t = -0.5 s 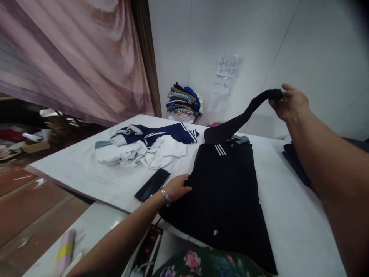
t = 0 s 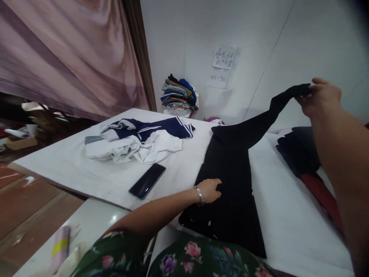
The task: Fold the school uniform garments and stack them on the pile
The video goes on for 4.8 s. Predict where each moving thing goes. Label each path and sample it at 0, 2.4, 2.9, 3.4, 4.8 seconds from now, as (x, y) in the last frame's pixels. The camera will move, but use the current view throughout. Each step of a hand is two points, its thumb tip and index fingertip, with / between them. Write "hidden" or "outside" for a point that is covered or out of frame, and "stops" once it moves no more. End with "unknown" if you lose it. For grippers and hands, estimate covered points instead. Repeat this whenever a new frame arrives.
black long-sleeved shirt with grey collar: (227, 177) (229, 167) (223, 174) (223, 171) (227, 177)
right hand: (307, 92)/(313, 77) (209, 215)/(202, 201) (234, 163)/(231, 156) (228, 164)/(233, 158) (230, 166)/(233, 159)

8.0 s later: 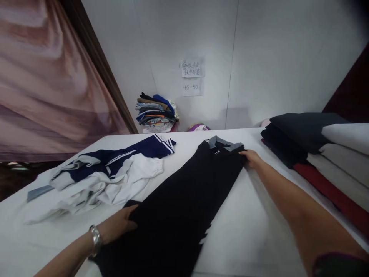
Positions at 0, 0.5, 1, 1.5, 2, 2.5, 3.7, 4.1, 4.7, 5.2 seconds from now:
black long-sleeved shirt with grey collar: (184, 196) (207, 197) (217, 200) (226, 205) (215, 201) (220, 201) (212, 197) stops
right hand: (239, 153)/(240, 152) (315, 232)/(317, 226) (329, 217)/(325, 213) (332, 229)/(330, 208) (229, 199)/(227, 185) (229, 199)/(228, 186) (240, 180)/(240, 169) (257, 181)/(262, 172) (264, 183)/(266, 174) (292, 182)/(282, 173)

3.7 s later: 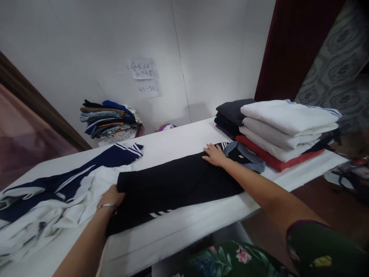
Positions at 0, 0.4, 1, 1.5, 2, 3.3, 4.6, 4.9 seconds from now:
left hand: (126, 191)/(121, 189) (125, 190)/(119, 186) (154, 183)/(150, 175) (154, 182)/(150, 175) unknown
right hand: (201, 160)/(201, 151) (214, 157)/(218, 150) (219, 157)/(220, 150) (235, 150)/(229, 146) (230, 149)/(228, 147) (241, 151)/(239, 152) (217, 154)/(217, 149) (228, 144)/(227, 143)

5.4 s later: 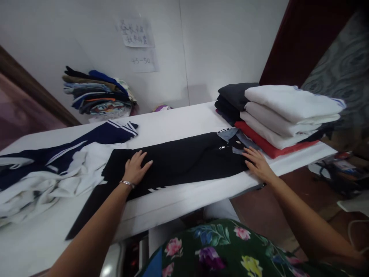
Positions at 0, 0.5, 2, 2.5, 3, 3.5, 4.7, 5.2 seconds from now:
left hand: (150, 162)/(147, 154) (157, 191)/(156, 177) (145, 188)/(156, 177) (149, 159)/(148, 154) (145, 151)/(146, 152) (142, 152)/(142, 152) (119, 164)/(107, 170) (116, 164)/(109, 167)
right hand: (246, 161)/(240, 154) (246, 170)/(239, 160) (237, 164)/(230, 156) (215, 152)/(210, 142) (212, 136)/(211, 132) (216, 137)/(216, 137) (210, 146)/(209, 141) (197, 150)/(196, 142)

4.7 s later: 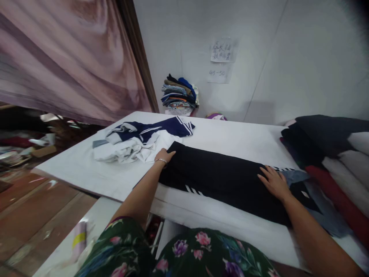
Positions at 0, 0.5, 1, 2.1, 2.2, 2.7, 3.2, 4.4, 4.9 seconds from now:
black long-sleeved shirt with grey collar: (225, 179) (219, 175) (218, 173) (217, 173) (217, 173) (220, 173) stops
left hand: (175, 152)/(166, 152) (173, 151)/(168, 150) (173, 147)/(167, 148) (201, 163)/(200, 155) (201, 163)/(200, 155) (201, 161)/(200, 153) (198, 176)/(199, 167) (203, 191)/(206, 185) (204, 188)/(206, 185)
right hand: (259, 176)/(259, 169) (243, 174)/(244, 164) (273, 177)/(274, 167) (294, 180)/(295, 172) (301, 191)/(303, 182) (321, 216)/(326, 207) (327, 216)/(325, 206) (273, 217)/(269, 203) (279, 217)/(277, 203)

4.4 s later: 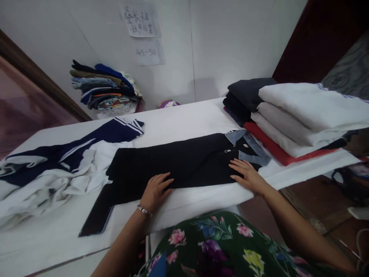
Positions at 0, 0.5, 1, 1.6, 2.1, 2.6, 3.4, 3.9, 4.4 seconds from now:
left hand: (172, 188)/(174, 180) (171, 185)/(174, 180) (173, 185)/(174, 179) (173, 184)/(174, 179) (167, 186)/(174, 178) (167, 189)/(170, 179) (131, 183)/(127, 177) (124, 169)/(111, 170) (123, 168)/(115, 166)
right hand: (232, 176)/(228, 166) (236, 173)/(233, 163) (230, 159)/(228, 155) (228, 153)/(228, 154) (226, 158)/(223, 152) (213, 180)/(208, 168) (196, 186)/(191, 174) stops

